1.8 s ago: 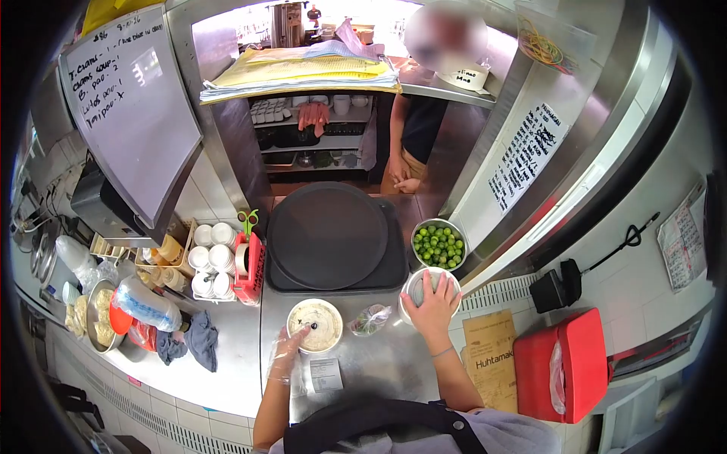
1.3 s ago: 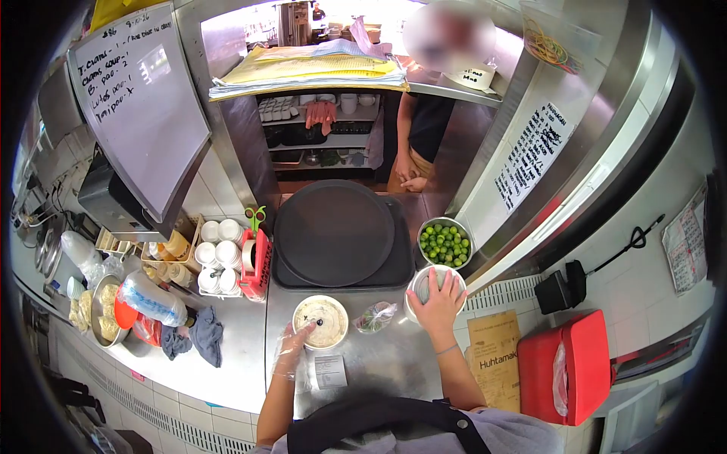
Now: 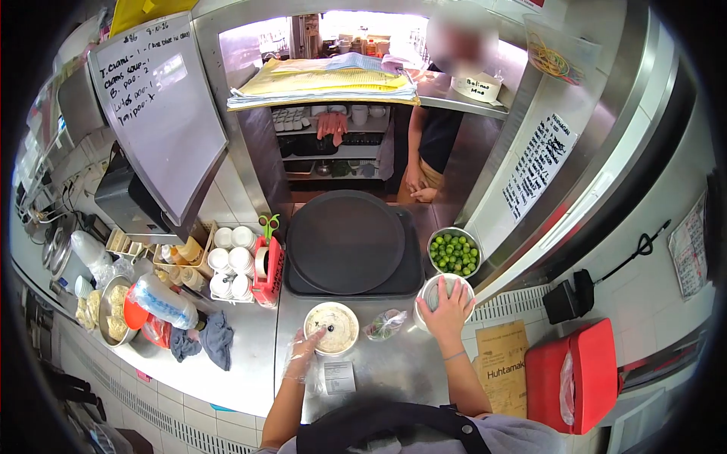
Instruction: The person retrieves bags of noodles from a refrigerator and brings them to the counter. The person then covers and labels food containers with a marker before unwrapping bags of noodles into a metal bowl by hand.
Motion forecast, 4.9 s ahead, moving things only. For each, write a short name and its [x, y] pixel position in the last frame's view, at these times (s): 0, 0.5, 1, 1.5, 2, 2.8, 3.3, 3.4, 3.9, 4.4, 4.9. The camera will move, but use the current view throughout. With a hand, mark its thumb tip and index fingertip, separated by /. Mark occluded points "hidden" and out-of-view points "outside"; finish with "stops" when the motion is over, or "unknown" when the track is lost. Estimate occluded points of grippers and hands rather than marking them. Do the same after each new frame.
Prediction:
round lidded paper food container: [331, 328] [331, 328] [331, 328] [332, 328] [330, 330] [331, 344] [380, 377] [391, 377] [399, 375] stops
left hand: [322, 328]/[318, 322] [324, 328]/[318, 323] [323, 327]/[316, 322] [314, 312]/[314, 312] [307, 316]/[306, 307] [315, 321]/[314, 313] [363, 352]/[363, 344] [372, 355]/[371, 347] [366, 353]/[354, 334] [297, 332]/[283, 319] [299, 343]/[284, 331]

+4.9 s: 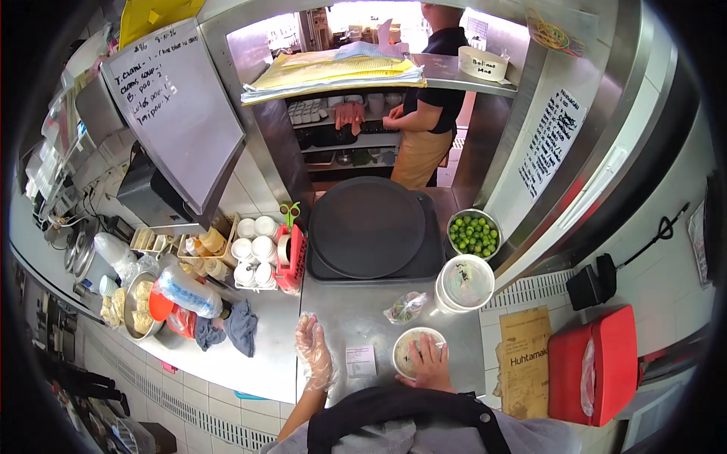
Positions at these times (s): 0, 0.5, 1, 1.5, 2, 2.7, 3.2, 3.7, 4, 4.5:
round lidded paper food container: [420, 354] [442, 342] [449, 339] stops
small bag of noodles: hidden hidden hidden hidden [125, 302] [125, 302] [132, 299] [103, 270] [147, 298] [156, 291]
bag of noodles with teal print: hidden hidden hidden hidden [105, 309] [105, 309] [115, 303] [119, 306] [171, 305] [181, 312]
left hand: [319, 326]/[305, 314] [328, 345]/[314, 333] [295, 387]/[281, 377] [189, 451]/[179, 447] [162, 447]/[156, 448] [108, 332]/[106, 328] [106, 305]/[103, 304] [96, 301]/[97, 300] [124, 305]/[126, 297] [111, 311]/[101, 304]
right hand: [397, 376]/[412, 343] [404, 359]/[438, 327] [308, 400]/[320, 361] unknown

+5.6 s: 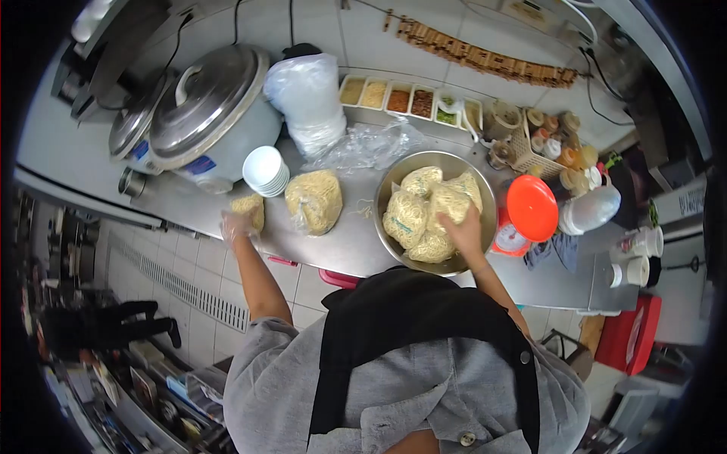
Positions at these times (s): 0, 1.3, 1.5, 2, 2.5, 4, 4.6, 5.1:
large metal mixing bowl for noodles: [435, 212] [423, 233] [368, 254] [186, 348] [122, 311] [69, 263] [70, 252] [64, 247]
clear bag of yellow noodles: [449, 207] [181, 232] stops
clear bag of yellow noodles: [248, 211] [389, 212] [328, 244] [163, 357] [114, 322] [55, 218] stops
left hand: [252, 206]/[225, 209] [364, 200]/[362, 200] [298, 234]/[294, 228] [152, 361]/[148, 361] [108, 331]/[106, 334] [66, 284]/[65, 286] [67, 268]/[66, 269] [61, 262]/[60, 263]
right hand: [441, 213]/[469, 193] [467, 268]/[461, 256] [434, 287]/[425, 273] [235, 338]/[236, 337] [138, 293]/[140, 292] [75, 250]/[76, 250] [75, 244]/[77, 244] [67, 238]/[68, 239]

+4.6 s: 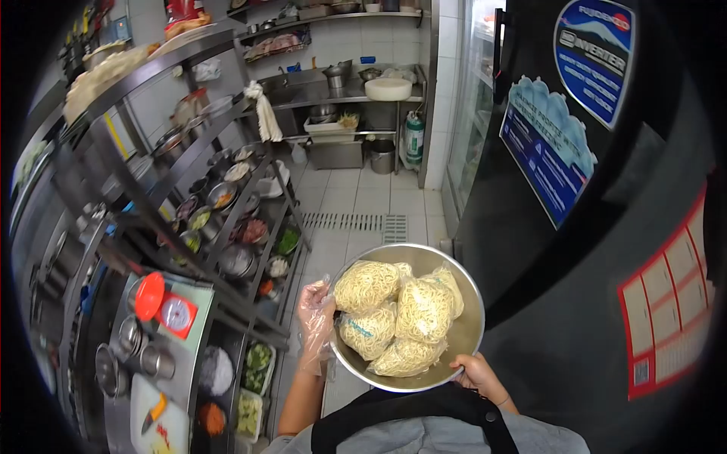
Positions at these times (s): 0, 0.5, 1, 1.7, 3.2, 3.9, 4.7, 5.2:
large metal mixing bowl for noodles: [406, 318] [375, 181] [389, 120] [396, 84] [396, 74] stops
glass refrigerator door: [471, 113] [471, 113] [471, 113] [471, 113] [447, 85] [464, 77] [476, 48] [476, 48]
metal bowl of pale seafood pieces: hidden hidden [518, 71] [518, 71] [518, 71] [518, 71] [518, 66] [490, 52]
left hand: [334, 296]/[324, 281] [325, 155]/[320, 148] [356, 96]/[355, 93] [378, 72]/[377, 70] [380, 64]/[378, 59] [423, 76]/[426, 72] [469, 71]/[481, 67] [477, 51]/[482, 49]
right hand: [450, 361]/[443, 349] [408, 184]/[402, 185] [408, 116]/[406, 120] [410, 79]/[410, 83] [382, 56]/[383, 53] [419, 34]/[418, 29] [508, 59]/[509, 60] [479, 49]/[479, 46]

